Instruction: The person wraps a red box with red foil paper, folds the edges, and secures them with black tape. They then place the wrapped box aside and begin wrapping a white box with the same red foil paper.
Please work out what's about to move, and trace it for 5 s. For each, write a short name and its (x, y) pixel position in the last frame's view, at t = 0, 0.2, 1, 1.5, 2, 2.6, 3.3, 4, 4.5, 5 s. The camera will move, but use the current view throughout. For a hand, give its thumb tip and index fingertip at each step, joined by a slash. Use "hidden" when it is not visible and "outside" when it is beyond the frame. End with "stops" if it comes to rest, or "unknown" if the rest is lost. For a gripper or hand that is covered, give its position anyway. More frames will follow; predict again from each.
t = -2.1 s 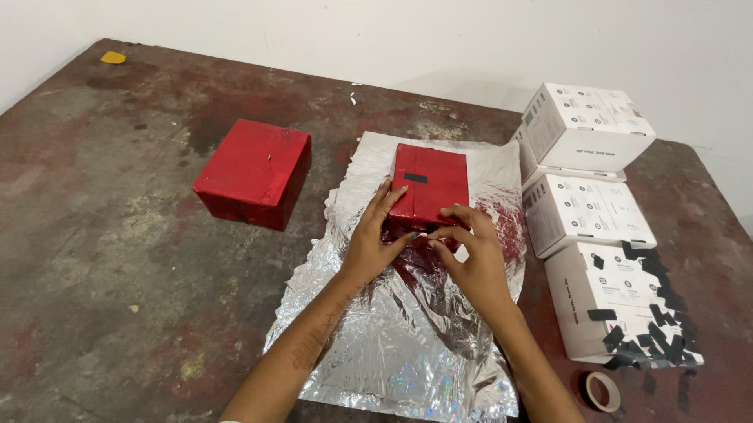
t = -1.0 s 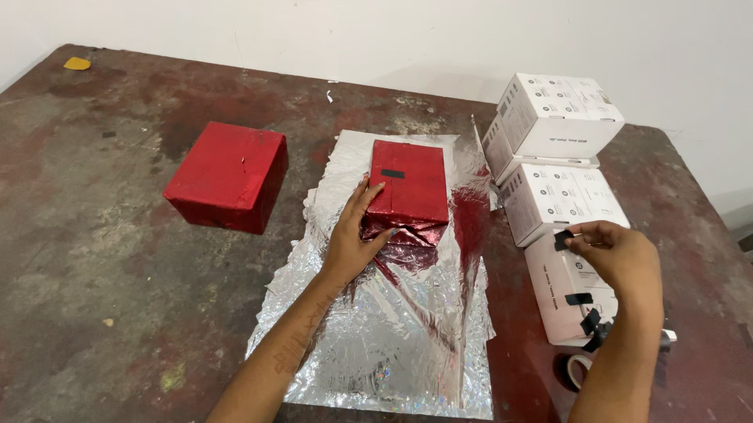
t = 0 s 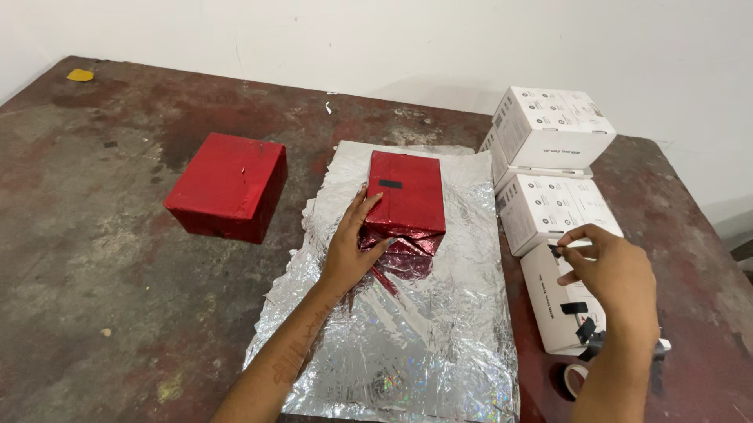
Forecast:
small black tape piece: (554, 250) (551, 221) (489, 266) (489, 266) (489, 266) (489, 266) (489, 266) (487, 268) (486, 265) (515, 246)
right hand: (568, 251)/(563, 247) (562, 231)/(564, 222) (515, 235)/(519, 223) (410, 245)/(413, 235) (412, 244)/(406, 230) (399, 239)/(412, 212) (409, 232)/(411, 213) (500, 262)/(493, 263) (494, 266)/(494, 259) (522, 248)/(526, 246)

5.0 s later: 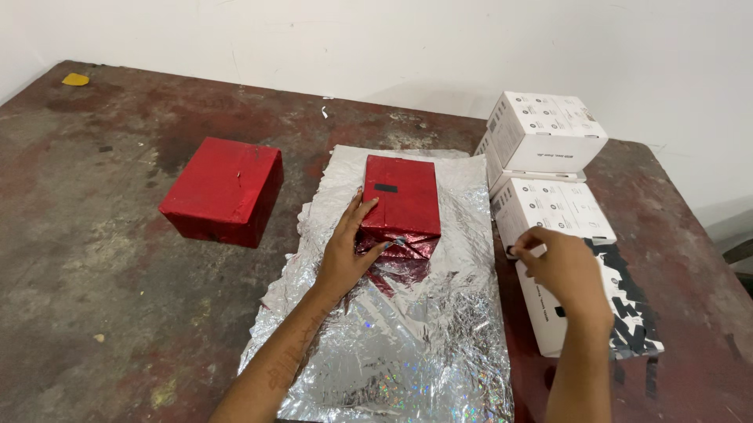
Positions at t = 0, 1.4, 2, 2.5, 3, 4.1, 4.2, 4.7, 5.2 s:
red foil-wrapped box with black tape: (401, 204) (400, 202) (387, 193) (336, 182) (333, 179) (242, 153) (216, 155) (208, 153) (208, 153)
small black tape piece: (512, 251) (551, 249) stops
left hand: (388, 246)/(374, 197) (389, 240)/(395, 210) (369, 237)/(366, 202) (361, 224)/(297, 187) (360, 218)/(287, 182) (179, 152)/(182, 163) (152, 156)/(162, 167) (133, 148)/(162, 168) (211, 156)/(110, 172)
right hand: (519, 253)/(523, 251) (436, 259)/(434, 244) (441, 236)/(434, 217) (423, 245)/(417, 218) (425, 252)/(418, 231) stops

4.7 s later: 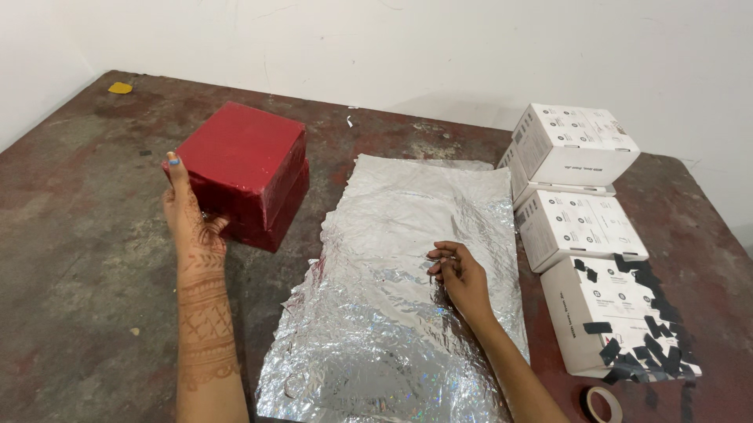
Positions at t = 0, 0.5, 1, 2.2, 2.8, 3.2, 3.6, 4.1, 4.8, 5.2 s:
red foil-wrapped box with black tape: (239, 161) (239, 160) (242, 157) (242, 159) (241, 156) (244, 157) (249, 152) (248, 146) stops
red foil-wrapped box: (266, 229) (266, 229) (266, 229) (266, 229) (266, 229) (270, 218) (264, 211) stops
left hand: (172, 155)/(196, 174) (243, 163)/(150, 177) (280, 217)/(159, 158) (278, 221)/(160, 163) (260, 220)/(158, 172) (267, 221)/(160, 175) (281, 212)/(174, 179) (295, 205)/(198, 186) (295, 207)/(196, 187) (286, 203)/(202, 184)

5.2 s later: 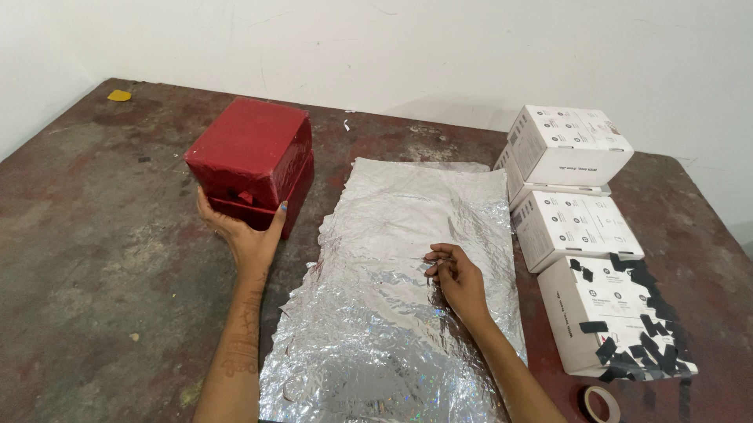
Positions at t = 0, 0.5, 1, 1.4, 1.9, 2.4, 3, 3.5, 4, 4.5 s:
white printed box: (569, 147) (569, 147) (569, 147) (569, 147) (569, 147) (573, 146) (565, 139) (532, 154) (446, 232) (437, 236)
left hand: (285, 208)/(201, 190) (284, 209)/(200, 191) (290, 214)/(204, 190) (289, 213)/(203, 194) (294, 211)/(229, 196) (424, 350)/(430, 294) (430, 355)/(430, 293) (428, 333)/(421, 278) (419, 344)/(421, 319) (416, 324)/(410, 308)
right hand: (443, 267)/(433, 249) (444, 268)/(435, 248) (444, 269)/(435, 249) (444, 268)/(435, 249) (445, 267)/(437, 245) (514, 192)/(550, 139) (537, 182)/(559, 141) (488, 191)/(531, 136) (397, 268)/(390, 237) (392, 271)/(386, 244)

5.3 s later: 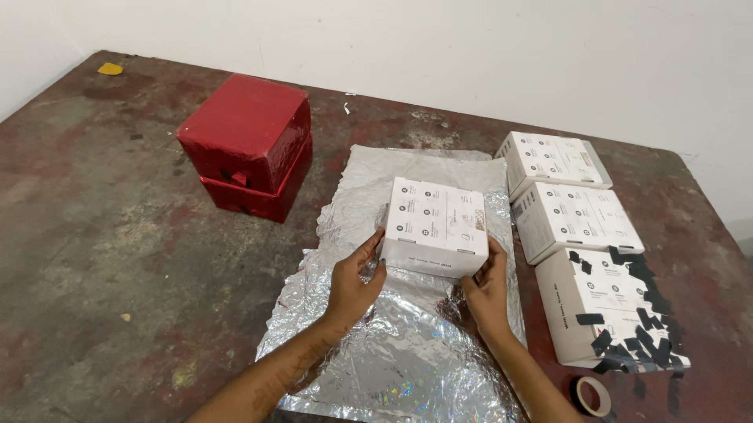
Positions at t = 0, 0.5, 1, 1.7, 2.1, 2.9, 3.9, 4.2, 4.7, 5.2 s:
red and silver foil sheet: (407, 289) (407, 289) (407, 289) (407, 289) (407, 289) (416, 287) (426, 270) (417, 276) (415, 290) (415, 298)
left hand: (384, 266)/(381, 229) (377, 263)/(376, 228) (382, 267)/(376, 223) (355, 216)/(353, 188) (374, 186)/(371, 153) (383, 182)/(371, 185) (375, 171)/(381, 163) (362, 173)/(368, 164) (340, 193)/(348, 176) (423, 268)/(423, 204)
right hand: (465, 279)/(482, 237) (460, 278)/(476, 234) (454, 277)/(475, 234) (504, 253)/(481, 236) (501, 255)/(481, 240) (494, 256)/(480, 241) (505, 192)/(502, 146) (505, 180)/(499, 173) (504, 219)/(498, 214) (501, 222)/(495, 219)

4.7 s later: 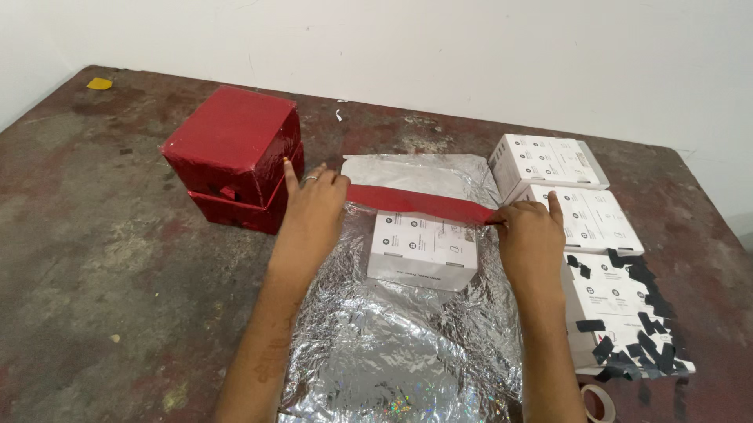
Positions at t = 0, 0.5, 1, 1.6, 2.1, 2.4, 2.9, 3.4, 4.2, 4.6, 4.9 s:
black tape strip: (589, 325) (589, 325) (589, 325) (589, 325) (589, 325) (589, 325) (589, 325) (589, 325) (589, 323) (590, 322) (570, 303)
left hand: (334, 202)/(341, 184) (420, 274)/(417, 210) (417, 273)/(418, 214) (369, 278)/(376, 193) (321, 251)/(303, 189) (324, 259)/(300, 198) (403, 288)/(397, 183) (406, 271)/(409, 209) (409, 273)/(413, 211) stops
right hand: (499, 223)/(493, 218) (496, 226)/(490, 223) (432, 276)/(443, 211) (442, 280)/(444, 213) (445, 279)/(444, 212) (446, 277)/(444, 211) (447, 278)/(445, 213) (453, 275)/(448, 219) (613, 314)/(613, 315) (604, 318)/(612, 318) (584, 297)/(594, 297)

